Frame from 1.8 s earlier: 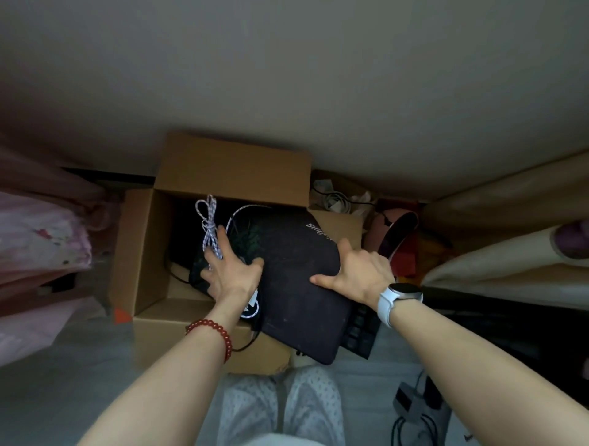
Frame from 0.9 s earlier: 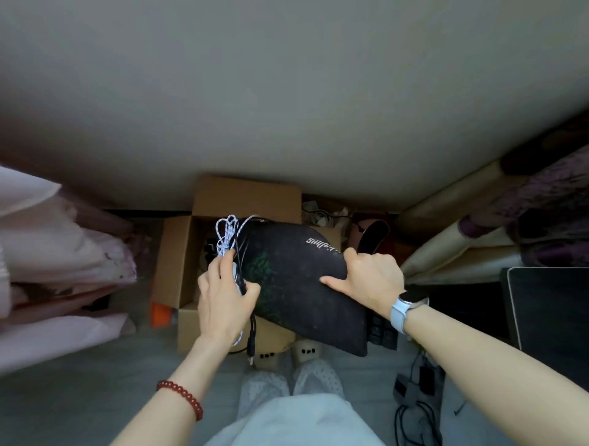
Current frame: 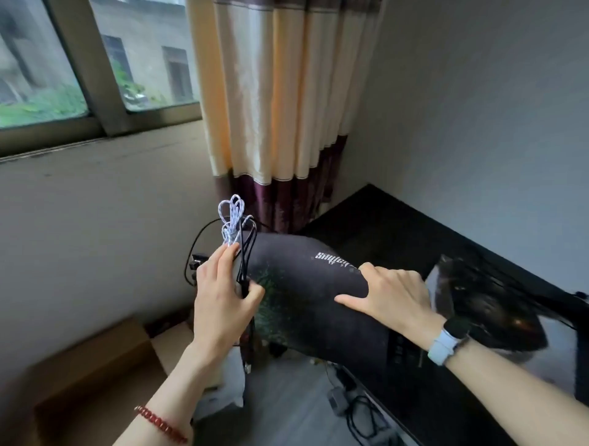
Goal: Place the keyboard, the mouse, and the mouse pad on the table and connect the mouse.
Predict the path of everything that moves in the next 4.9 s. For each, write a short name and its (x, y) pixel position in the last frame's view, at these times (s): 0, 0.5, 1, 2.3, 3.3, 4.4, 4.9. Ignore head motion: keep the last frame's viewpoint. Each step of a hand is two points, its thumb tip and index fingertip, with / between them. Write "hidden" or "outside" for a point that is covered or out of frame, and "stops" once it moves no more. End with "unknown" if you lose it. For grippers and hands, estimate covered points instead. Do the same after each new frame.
black mouse pad with green print: (308, 299) (535, 419) (534, 408) (499, 400) (565, 427) outside outside
black keyboard: (304, 322) (513, 434) (516, 414) (458, 395) stops
white wired mouse: (225, 280) (437, 351) (454, 336) (446, 348) (478, 371) (476, 383) (476, 383)
black keyboard USB cable: (244, 262) (452, 336) (470, 326) (460, 339) (495, 359) (523, 382) (523, 382)
white braided mouse cable: (232, 219) (442, 286) (466, 294) (449, 310) (483, 332) (467, 343) (467, 343)
left hand: (252, 283)/(235, 244) (455, 360)/(445, 311) (471, 351)/(465, 312) (463, 362)/(456, 327) (501, 388)/(488, 343) outside outside
right hand: (337, 298)/(370, 283) (569, 421)/outside (579, 416)/outside (525, 412)/(532, 408) outside outside outside

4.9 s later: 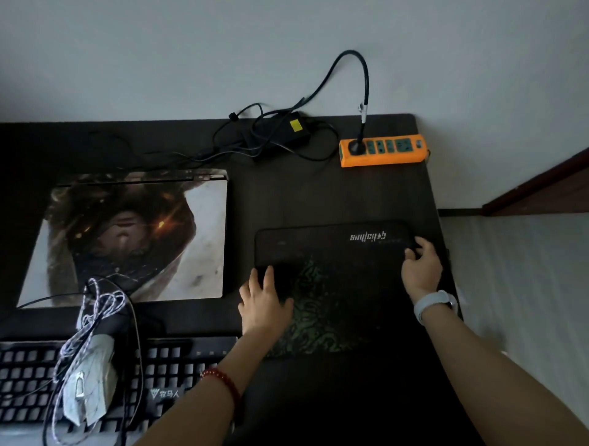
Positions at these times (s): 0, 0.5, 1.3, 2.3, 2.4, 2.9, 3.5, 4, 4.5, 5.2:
white wired mouse: (90, 380) (90, 380) (101, 352) (128, 370) (126, 369) (39, 329) (126, 222) (127, 166) (310, 160) (357, 254)
black keyboard USB cable: (133, 331) (133, 331) (133, 331) (63, 336) (62, 335) (74, 347) (125, 302) (134, 310) (117, 295) (117, 295)
white braided mouse cable: (97, 313) (97, 313) (113, 292) (127, 293) (126, 292) (53, 315) (106, 269) (96, 218) (216, 202) (335, 311)
left hand: (290, 295)/(268, 263) (293, 301)/(281, 266) (79, 350)/(93, 331) (20, 368)/(25, 367) (20, 368)/(26, 368) (26, 358)/(26, 364) (54, 313)/(56, 310) (110, 296)/(96, 245) (29, 192)/(56, 202) (262, 301)/(267, 300)
right hand: (409, 250)/(415, 238) (427, 277)/(434, 263) (202, 338)/(200, 319) (110, 372)/(47, 383) (91, 373)/(45, 381) outside (47, 234)/(69, 236) (76, 155)/outside (292, 156)/(262, 149) (338, 270)/(371, 263)

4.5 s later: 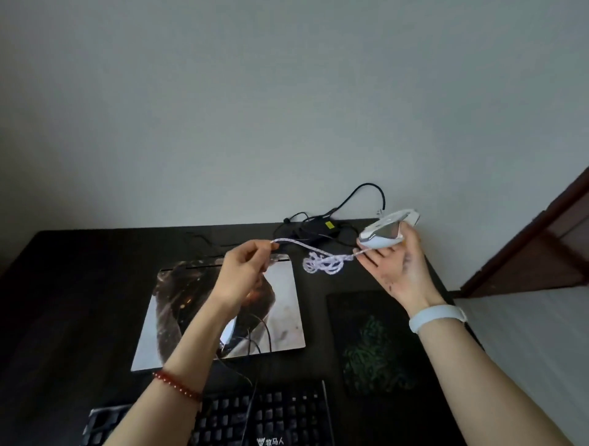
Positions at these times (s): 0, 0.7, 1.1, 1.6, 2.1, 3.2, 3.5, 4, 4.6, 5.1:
white wired mouse: (387, 230) (392, 313) (395, 318) (400, 321) stops
white braided mouse cable: (322, 261) (391, 360) (387, 355) (368, 313) (354, 321) (358, 335) (360, 351) stops
left hand: (268, 244)/(278, 249) (347, 338)/(349, 338) (340, 334)/(345, 330) (336, 290)/(340, 285) (306, 268)/(306, 267) (320, 293)/(319, 288) (290, 297)/(290, 288) (287, 304)/(280, 290) stops
right hand: (396, 222)/(372, 223) (386, 320)/(408, 313) (407, 318)/(415, 306) (371, 276)/(362, 276) (362, 279)/(352, 271) (310, 280)/(311, 282) (318, 280)/(316, 281) (308, 297)/(305, 294) (310, 304)/(304, 301) (309, 303)/(304, 301)

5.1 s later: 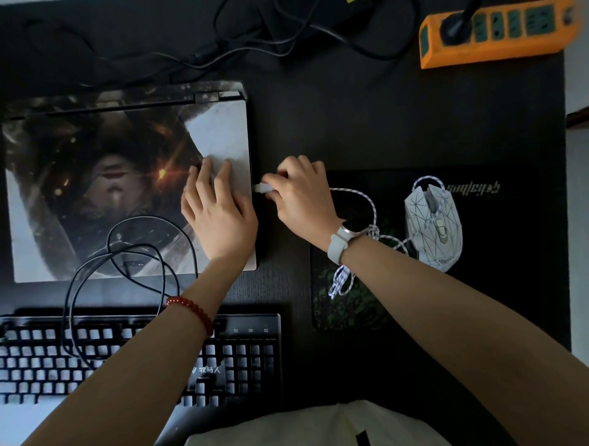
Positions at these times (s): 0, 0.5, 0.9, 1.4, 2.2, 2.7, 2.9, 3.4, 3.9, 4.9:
white braided mouse cable: (359, 250) (362, 250) (361, 249) (361, 249) (362, 246) (363, 246) (362, 248) (371, 245) stops
left hand: (232, 194)/(223, 167) (233, 194)/(225, 168) (232, 194)/(224, 167) (232, 195)/(225, 167) (229, 193)/(221, 164) (231, 193)/(223, 166) (230, 193)/(223, 166) (231, 191)/(223, 166) (232, 193)/(224, 166) (207, 233)/(209, 201)
right hand: (275, 190)/(270, 182) (277, 194)/(272, 185) (277, 193)/(272, 184) (276, 191)/(268, 178) (275, 191)/(268, 183) (276, 191)/(266, 182) (277, 182)/(272, 180) (274, 181)/(271, 181) (274, 197)/(268, 186) (278, 225)/(268, 203)

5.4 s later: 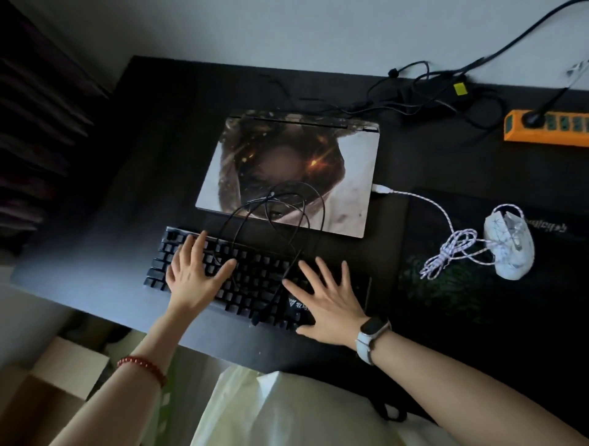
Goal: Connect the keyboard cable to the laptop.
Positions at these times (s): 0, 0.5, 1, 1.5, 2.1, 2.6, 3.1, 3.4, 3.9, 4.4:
black keyboard: (258, 283) (268, 284) stops
black keyboard USB cable: (271, 213) (271, 213) (288, 216) (284, 201) (247, 173) (145, 185) (139, 190) (124, 190) (132, 191) (138, 185)
left hand: (232, 261)/(203, 231) (219, 261)/(204, 235) (205, 255)/(196, 238) (262, 233)/(229, 215) (189, 170)/(191, 176) (94, 171)/(103, 176) (104, 178)/(96, 169) (161, 197)/(166, 183) (148, 222)/(156, 214) (169, 192)/(169, 176)
right hand: (296, 326)/(284, 277) (333, 302)/(309, 268) (294, 320)/(288, 313) (339, 155)/(331, 157) (326, 185)/(309, 192) (185, 143)/(200, 165) (176, 180)/(182, 201) (182, 167)/(176, 185) (205, 165)/(201, 172) (203, 165)/(203, 167)

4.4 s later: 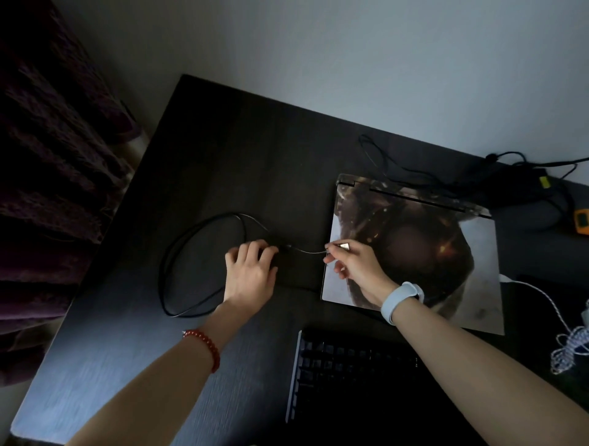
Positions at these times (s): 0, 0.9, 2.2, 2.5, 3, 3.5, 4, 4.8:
black keyboard USB cable: (216, 257) (199, 255) (202, 248) (203, 246) stops
left hand: (271, 272)/(270, 252) (306, 240)/(293, 225) (307, 248)/(311, 239) (308, 243)/(314, 235) (315, 249)/(320, 238) (314, 249)/(319, 240) (311, 249)/(317, 240) (315, 247)/(320, 238)
right hand: (331, 248)/(325, 248) (350, 228)/(351, 214) stops

